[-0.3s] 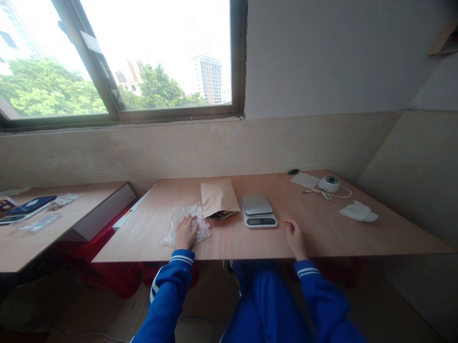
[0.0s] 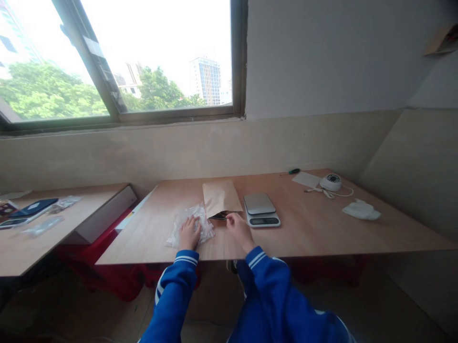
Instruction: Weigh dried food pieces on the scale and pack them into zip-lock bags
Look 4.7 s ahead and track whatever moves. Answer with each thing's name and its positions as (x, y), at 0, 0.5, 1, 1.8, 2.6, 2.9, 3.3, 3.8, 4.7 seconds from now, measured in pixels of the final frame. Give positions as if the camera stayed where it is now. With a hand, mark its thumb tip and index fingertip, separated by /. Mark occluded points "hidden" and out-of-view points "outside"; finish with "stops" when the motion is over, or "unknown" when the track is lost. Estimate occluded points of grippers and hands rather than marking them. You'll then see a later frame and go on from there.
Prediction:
dark dried food slice: hidden hidden (248, 202) (262, 201) stops
light tan dried food piece: hidden hidden hidden hidden hidden hidden (216, 222) (219, 224) (251, 205)
right hand: (230, 220)/(227, 219) (223, 218)/(222, 218) (255, 200)/(254, 201) (225, 220)/(224, 213) (228, 219)/(234, 213) (224, 220)/(231, 213) (226, 218)/(225, 218) (223, 217)/(225, 219) (256, 203)/(258, 206)

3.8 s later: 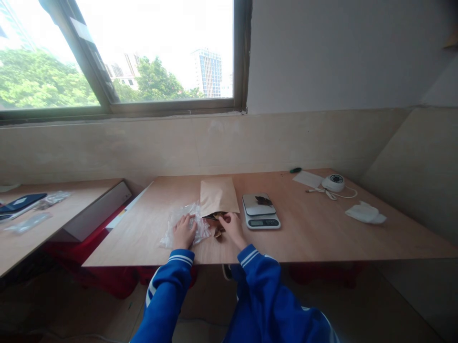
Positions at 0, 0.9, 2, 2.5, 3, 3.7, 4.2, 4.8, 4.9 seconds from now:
light tan dried food piece: (216, 224) (250, 205) stops
brown dried food strip: (218, 233) (218, 231) (227, 245) (267, 207) stops
clear zip-lock bag: hidden hidden hidden hidden hidden hidden (189, 218) (244, 206) (243, 207)
left hand: (194, 222)/(194, 217) (194, 222)/(194, 216) (194, 222)/(194, 217) (194, 222)/(194, 216) (194, 222)/(194, 216) (194, 221)/(194, 216) (188, 218)/(188, 216) (242, 231)/(244, 221) (248, 235)/(247, 221)
right hand: (220, 217)/(223, 219) (256, 203)/(258, 206) (231, 235)/(225, 235) (275, 206)/(273, 205) (277, 204)/(275, 203) (292, 212)/(289, 213) (292, 212)/(289, 213) (249, 216)/(245, 212) (250, 218)/(245, 216)

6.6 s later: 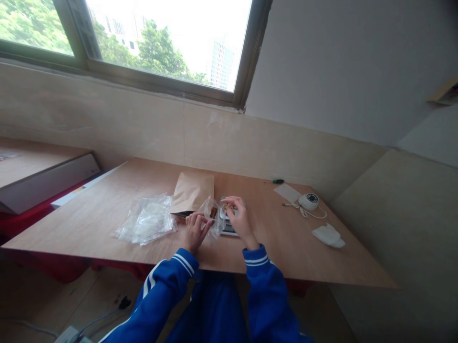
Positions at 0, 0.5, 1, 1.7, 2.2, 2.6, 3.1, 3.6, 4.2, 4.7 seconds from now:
dark dried food slice: (239, 205) (239, 205) (239, 205) (238, 205) (225, 199) (211, 208) (209, 222) (209, 224) (211, 228) (222, 232)
light tan dried food piece: (228, 207) (229, 209) (224, 199) (213, 214) (212, 213) (210, 214) (211, 213) (212, 212) hidden hidden
clear zip-lock bag: (210, 215) (210, 216) (212, 216) (213, 219) (212, 219) (209, 222) (209, 223) (211, 221) (218, 225) (232, 234)
left hand: (209, 220)/(207, 223) (208, 220)/(206, 223) (208, 220)/(206, 224) (206, 219)/(206, 223) (205, 219)/(205, 223) (203, 219)/(204, 222) (202, 221)/(204, 221) (203, 222)/(204, 221) (203, 213)/(206, 208) (229, 221)/(233, 217)
right hand: (229, 207)/(223, 203) (228, 215)/(228, 208) (227, 208)/(225, 204) (243, 208)/(242, 202) (227, 205)/(227, 203) (218, 210)/(216, 210) (214, 211)/(208, 205) (216, 219)/(217, 211) (234, 226)/(229, 220) (235, 231)/(228, 230)

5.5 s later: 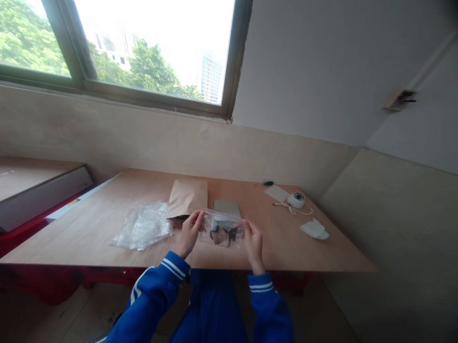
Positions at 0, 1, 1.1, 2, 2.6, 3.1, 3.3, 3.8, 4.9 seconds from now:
brown dried food strip: (213, 232) (212, 239) (213, 239) (217, 241) (214, 241) (216, 241) (216, 241) (214, 242) hidden
clear zip-lock bag: (222, 230) (219, 237) (220, 237) (224, 238) (222, 238) stops
left hand: (204, 212)/(208, 216) (206, 221)/(206, 223) (206, 221)/(206, 223) (207, 224)/(207, 225) (206, 223)/(206, 225) (207, 224)/(207, 225) stops
right hand: (245, 220)/(238, 219) (240, 228)/(238, 227) (241, 228)/(239, 227) (244, 228)/(243, 227) (244, 228)/(241, 227) (243, 228)/(241, 230) (241, 228)/(240, 228) (238, 229)/(236, 228) (238, 230)/(236, 227)

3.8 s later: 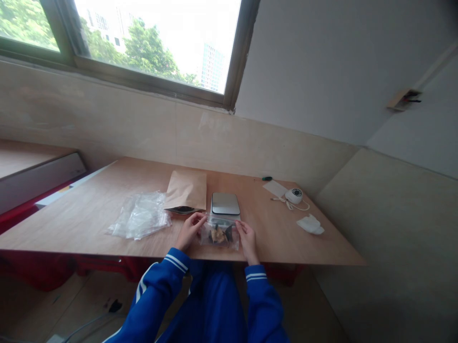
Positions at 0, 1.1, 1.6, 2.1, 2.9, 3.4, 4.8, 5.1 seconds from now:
dark dried food slice: (229, 233) (229, 233) (228, 235) (227, 236) (221, 233) stops
light tan dried food piece: (219, 234) (218, 235) (217, 237) (216, 238) (210, 234) stops
right hand: (237, 222)/(235, 221) (237, 223)/(235, 220) (236, 224)/(234, 223) (236, 225)/(235, 225) (228, 222)/(226, 221) (230, 222)/(227, 222) (227, 225)/(226, 225) (226, 224)/(225, 223)

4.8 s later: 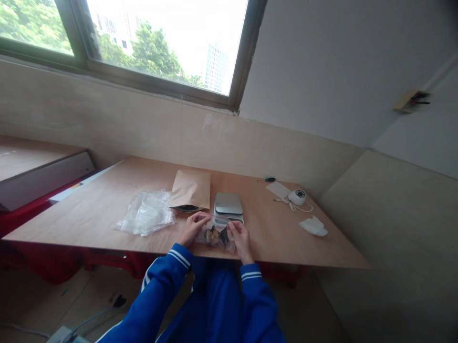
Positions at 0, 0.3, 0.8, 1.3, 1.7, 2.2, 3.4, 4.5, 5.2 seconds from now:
right hand: (230, 224)/(229, 224) (230, 223)/(229, 222) (229, 224)/(229, 224) (229, 224)/(228, 224) (228, 225)/(228, 225) (227, 225)/(229, 227) (226, 225)/(226, 225) (218, 220)/(215, 222) (226, 221)/(221, 224)

